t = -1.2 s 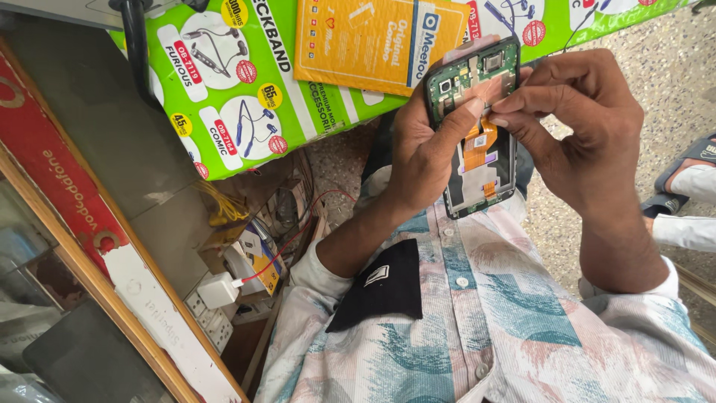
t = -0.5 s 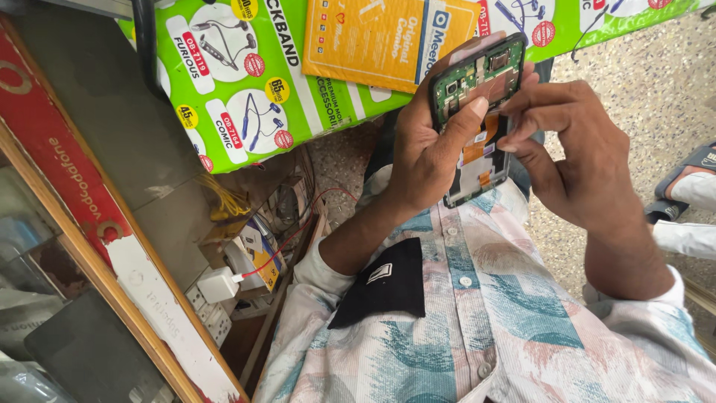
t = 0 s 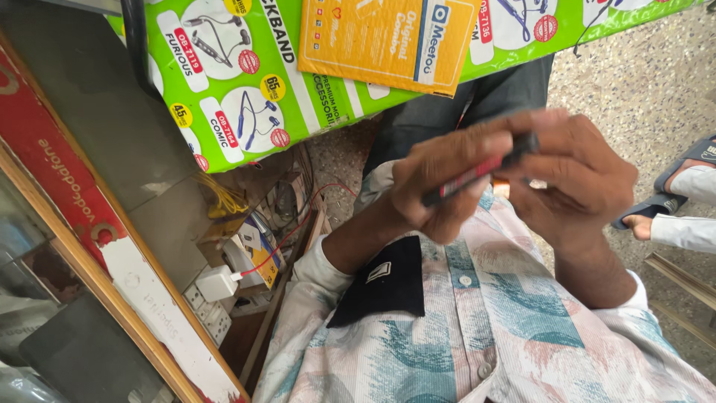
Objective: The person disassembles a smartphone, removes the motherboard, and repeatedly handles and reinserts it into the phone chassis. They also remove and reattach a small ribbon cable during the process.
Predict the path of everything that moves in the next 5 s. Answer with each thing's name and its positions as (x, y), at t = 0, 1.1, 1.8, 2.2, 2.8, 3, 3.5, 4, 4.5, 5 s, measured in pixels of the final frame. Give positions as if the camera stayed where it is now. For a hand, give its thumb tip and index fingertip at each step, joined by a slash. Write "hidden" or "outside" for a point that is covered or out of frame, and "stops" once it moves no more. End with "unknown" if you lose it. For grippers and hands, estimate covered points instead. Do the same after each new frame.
opened smartphone with exposed circuit board: (481, 168) (477, 147) (471, 135) (482, 133) (498, 138) (499, 141) (489, 145) (493, 142) (505, 146) (516, 148)
left hand: (483, 173)/(504, 135) (474, 108)/(502, 81) (469, 107)/(492, 74) (482, 112)/(496, 62) (494, 121)/(503, 76) (497, 123)/(507, 83) (488, 120)/(496, 45) (490, 119)/(496, 68) (503, 124)/(510, 70) (516, 147)/(539, 78)
right hand: (497, 170)/(512, 161) (492, 173)/(496, 147) (614, 83)/(608, 86) (503, 151)/(537, 86) (488, 147)/(510, 94) (491, 146)/(513, 93) (501, 149)/(542, 87) (503, 146)/(538, 101) (512, 142)/(532, 131) (523, 161)/(544, 149)

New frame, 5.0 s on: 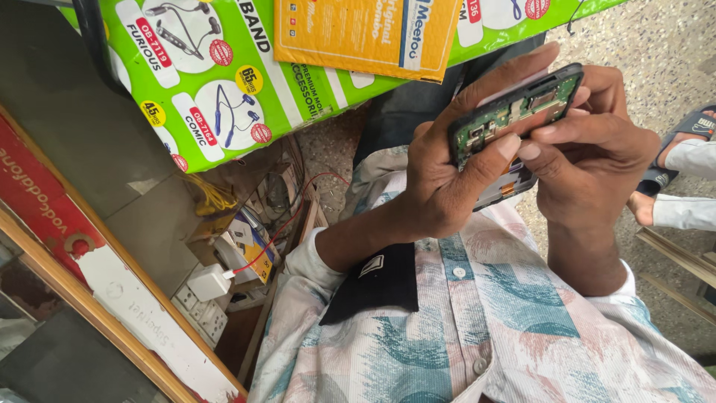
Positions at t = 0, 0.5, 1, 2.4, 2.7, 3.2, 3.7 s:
opened smartphone with exposed circuit board: (509, 137) (509, 136) (479, 188) (514, 197) (518, 199) (513, 191) (508, 185)
left hand: (510, 136)/(533, 62) (510, 121)/(526, 50) (485, 170)/(494, 96) (494, 218)/(505, 117) (497, 219)/(509, 118) (496, 213)/(511, 110) (493, 207)/(503, 113)
right hand: (517, 150)/(538, 136) (534, 130)/(557, 63) (494, 180)/(505, 162) (521, 213)/(543, 204) (535, 215)/(553, 200) (519, 202)/(537, 188) (509, 201)/(527, 187)

